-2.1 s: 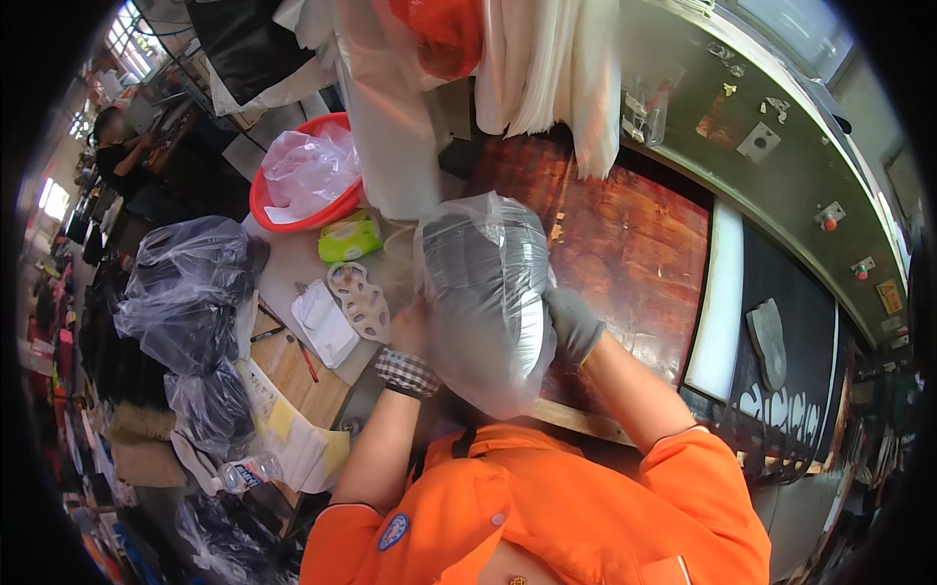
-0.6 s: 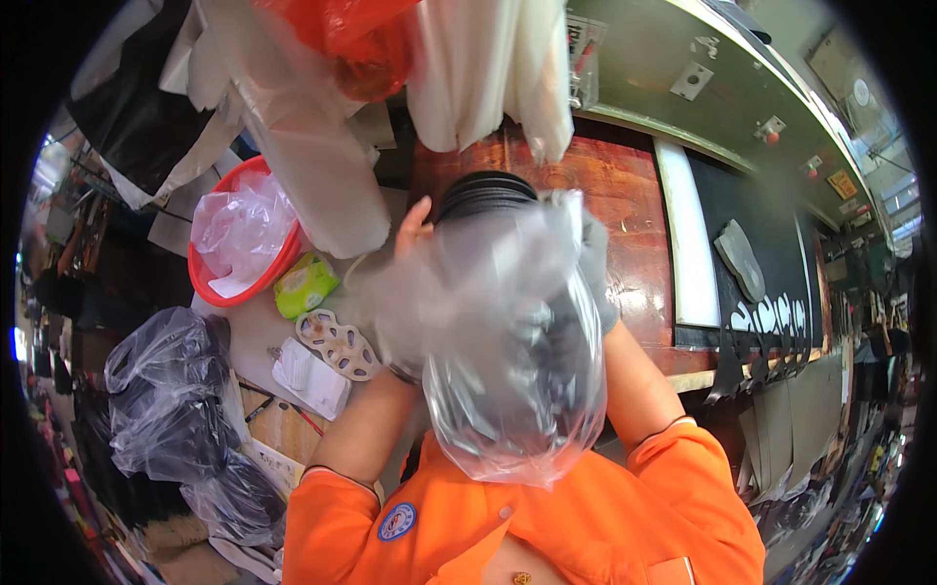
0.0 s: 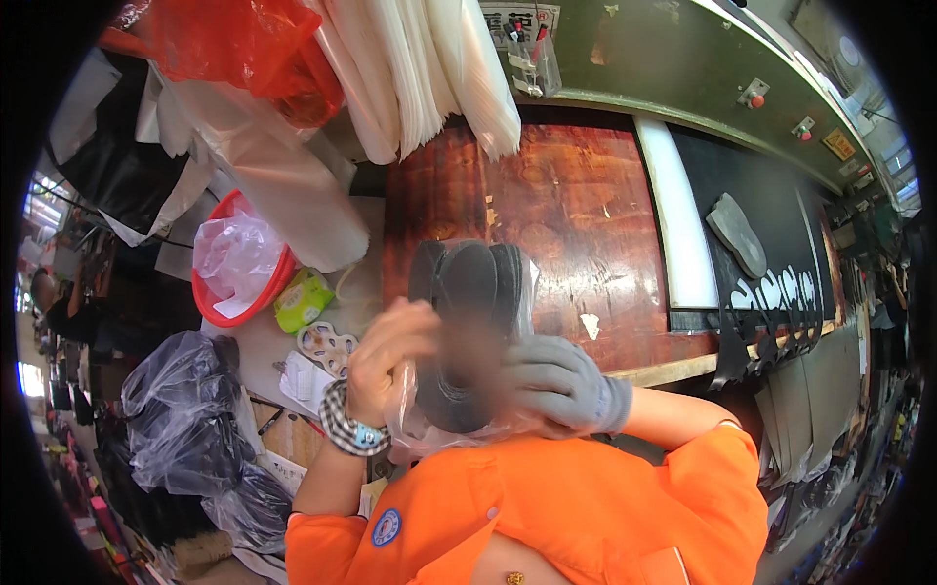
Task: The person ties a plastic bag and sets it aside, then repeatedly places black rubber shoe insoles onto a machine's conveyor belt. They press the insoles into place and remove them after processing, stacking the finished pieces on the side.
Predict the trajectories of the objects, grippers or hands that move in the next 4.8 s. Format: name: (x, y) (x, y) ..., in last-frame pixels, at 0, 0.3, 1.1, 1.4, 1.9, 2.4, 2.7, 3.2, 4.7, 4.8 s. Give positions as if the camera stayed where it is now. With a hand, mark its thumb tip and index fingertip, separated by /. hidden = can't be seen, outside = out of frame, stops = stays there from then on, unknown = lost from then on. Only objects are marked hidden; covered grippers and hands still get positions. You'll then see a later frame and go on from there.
clear plastic bag of black insoles: (468, 336) (477, 325) (458, 335) (448, 363) (448, 349) (489, 337) (502, 334) (503, 347) (439, 322) (489, 345)
left hand: (413, 351)/(426, 345) (442, 378)/(463, 353) (387, 458)/(385, 458) (252, 459)/(283, 435) (340, 358)/(322, 360) (529, 349)/(513, 315) (465, 281)/(440, 264) (448, 246)/(450, 258) (558, 355)/(523, 342) (499, 310)/(462, 297)
right hand: (521, 410)/(514, 391) (557, 342)/(557, 320) (467, 162)/(454, 184) (612, 132)/(557, 148) (529, 226)/(513, 163) (472, 368)/(410, 283) (525, 219)/(512, 189) (491, 264)/(470, 265) (497, 366)/(488, 338) (489, 352)/(493, 331)

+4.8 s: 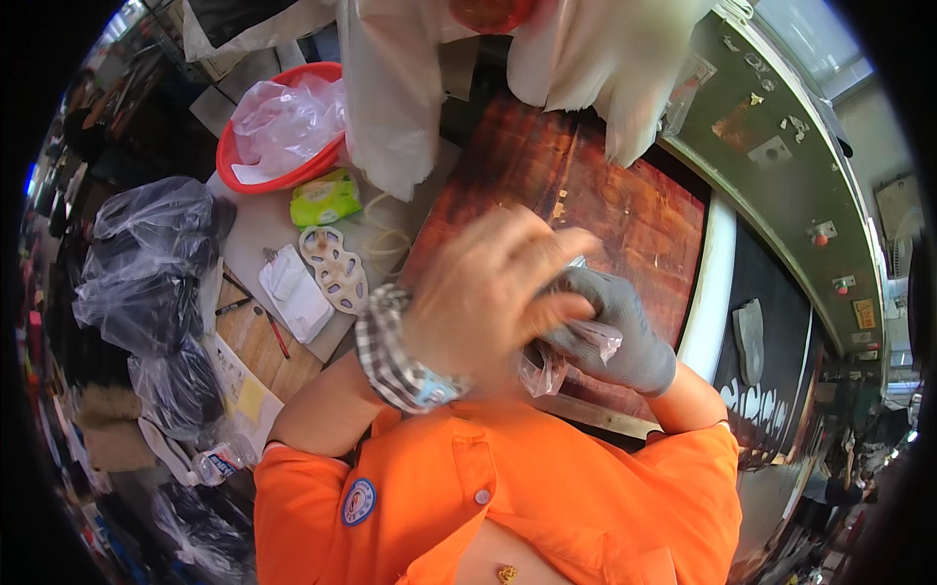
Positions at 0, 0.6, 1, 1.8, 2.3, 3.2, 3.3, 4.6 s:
clear plastic bag of black insoles: (539, 329) (516, 299) (532, 297) (534, 300) (484, 313) (484, 321) (480, 318) (448, 334)
left hand: (581, 300)/(553, 270) (509, 313)/(511, 293) (506, 298)/(517, 290) (523, 347)/(553, 328) (519, 402)/(544, 377) (545, 398)/(560, 379) (556, 399)/(566, 380) (281, 430)/(279, 431)
right hand: (536, 337)/(549, 318) (532, 338)/(541, 312) (537, 319)/(543, 298) (594, 377)/(591, 327) (536, 319)/(524, 303) (542, 344)/(521, 324) (540, 339)/(522, 323) (298, 426)/(285, 406)

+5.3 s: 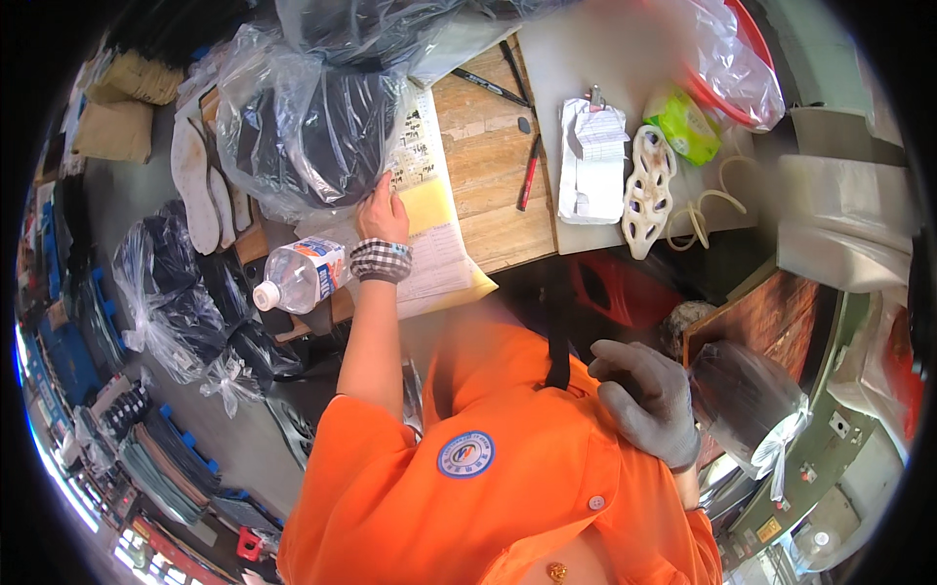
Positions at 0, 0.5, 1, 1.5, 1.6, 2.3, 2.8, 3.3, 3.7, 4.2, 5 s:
left hand: (395, 197)/(390, 173) (374, 185)/(373, 171) (409, 143)/(406, 142) (411, 143)/(404, 146) (409, 141)/(403, 145) (401, 140)/(395, 143) (397, 137)/(392, 139) (388, 123)/(384, 126) (394, 116)/(400, 96) (402, 94)/(406, 85) (535, 124)/(535, 116)
right hand: (602, 393)/(602, 351) (624, 391)/(627, 354) (625, 384)/(626, 345) (630, 373)/(633, 334) (630, 372)/(633, 333) (627, 377)/(631, 342) (632, 387)/(636, 357) (627, 385)/(630, 352) (634, 384)/(638, 351) unknown

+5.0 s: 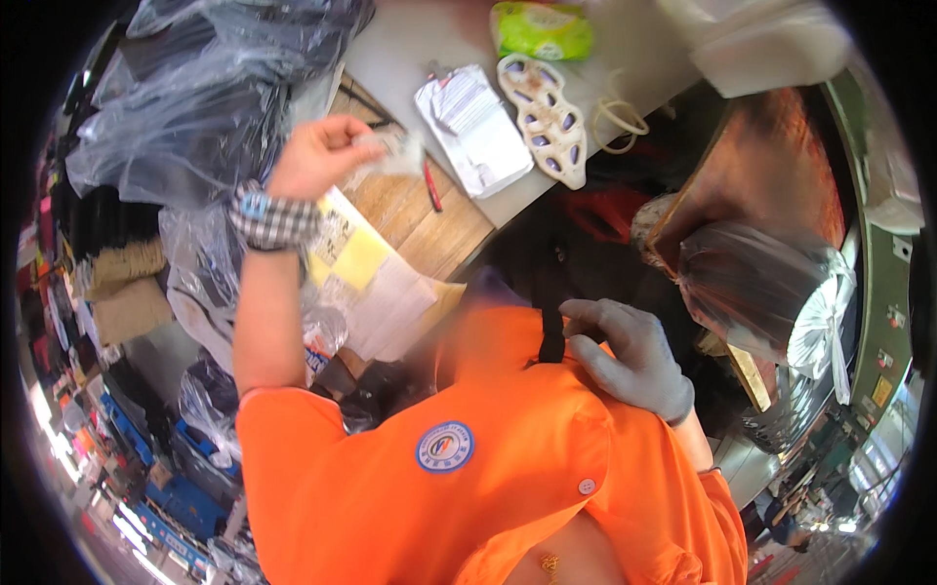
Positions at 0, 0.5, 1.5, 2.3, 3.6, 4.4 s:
small white printed label: (392, 152) (632, 280) (683, 317) (805, 311) (823, 326) (801, 308)
left hand: (370, 152)/(370, 144) (596, 279)/(593, 263) (643, 283)/(650, 272) (770, 344)/(778, 337) (636, 339)/(640, 319) (551, 397)/(545, 395)
right hand: (575, 348)/(568, 313) (659, 285)/(647, 287) (705, 326)/(690, 322) (750, 381)/(723, 357) (811, 322)/(817, 302) (839, 292)/(838, 274)

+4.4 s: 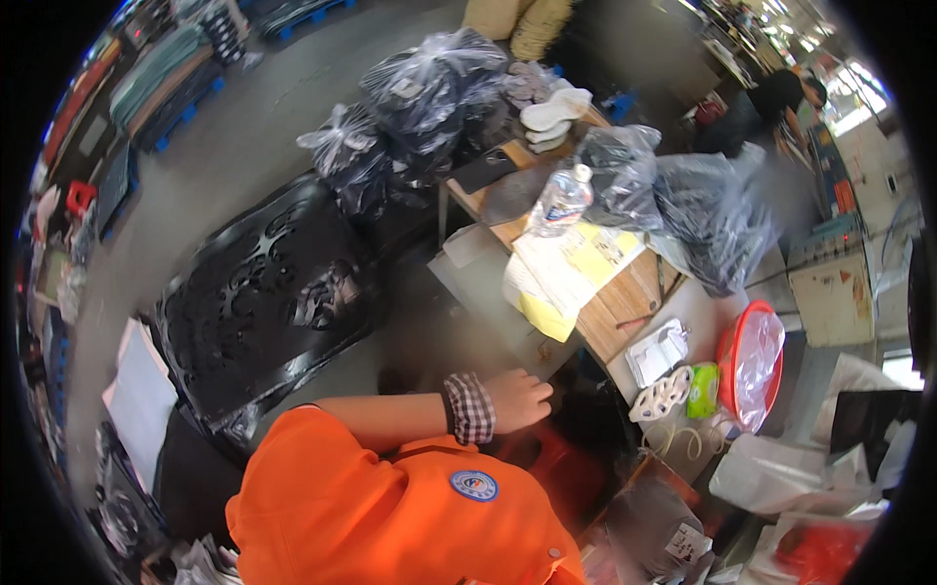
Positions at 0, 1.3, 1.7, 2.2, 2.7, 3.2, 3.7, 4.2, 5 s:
clear plastic bag of black insoles: (651, 534) (390, 217) (379, 211) (382, 209) (384, 204) (383, 202) (383, 202) hidden hidden
small white printed label: (684, 544) (400, 190) (392, 184) (393, 186) (394, 185) (395, 183) hidden hidden hidden
left hand: (532, 414)/(531, 410) (290, 315)/(286, 306) (294, 312)/(291, 307) (290, 314)/(288, 311) (290, 318)/(289, 315) (304, 344)/(299, 339) (353, 465)/(345, 463) (380, 511)/(380, 514) outside
right hand: (707, 552)/(703, 556) (398, 196)/(396, 206) (394, 189)/(389, 199) (394, 194)/(386, 203) (375, 210)/(387, 212) (367, 292)/(376, 295) (350, 362)/(357, 357) (322, 442)/(324, 436) (286, 521)/(287, 518)

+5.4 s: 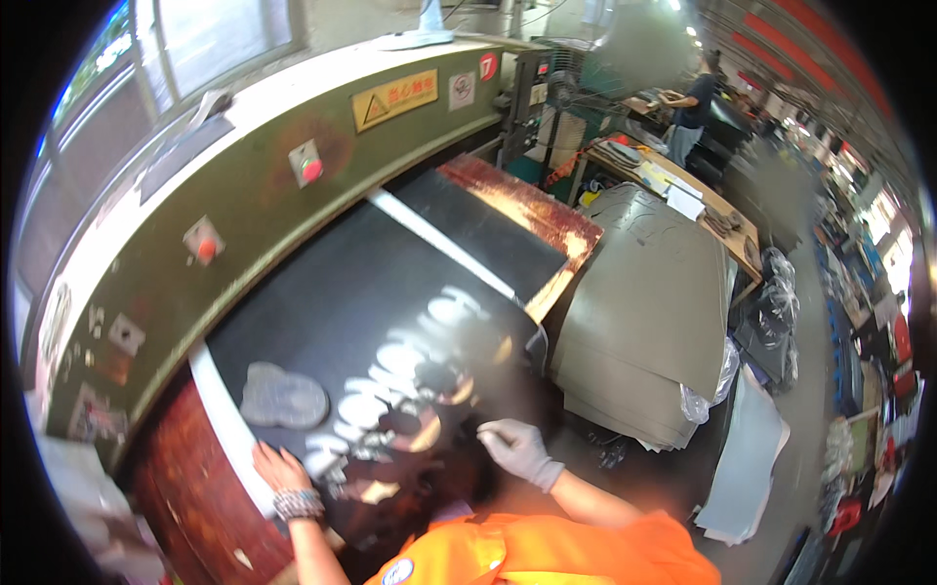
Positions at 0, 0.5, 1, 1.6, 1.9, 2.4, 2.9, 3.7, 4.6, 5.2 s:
reddish wooden sliding press table: (190, 490) (190, 490) (190, 490) (190, 490) (195, 489) (494, 212) (494, 212) (374, 322) (198, 468) (208, 462)
black rubber sheet with cutouts: (373, 344) (373, 344) (373, 344) (373, 344) (354, 347) (342, 326) (342, 326) (318, 352) (334, 324) (321, 328)
left hand: (277, 452)/(256, 442) (300, 463)/(275, 450) (297, 461)/(264, 448) (283, 438)/(263, 426) (382, 416)/(369, 405) (378, 419)/(348, 398) (372, 404)/(344, 395) (357, 413)/(337, 403) (257, 416)/(246, 417) (259, 400)/(257, 409)
right hand: (485, 435)/(483, 430) (319, 441)/(298, 390) (306, 419)/(291, 366) (455, 298)/(457, 289) (559, 258)/(559, 260) (569, 124)/(572, 125) (555, 94)/(566, 87) (488, 183)/(483, 179) (332, 190)/(331, 184) (361, 172)/(366, 165)

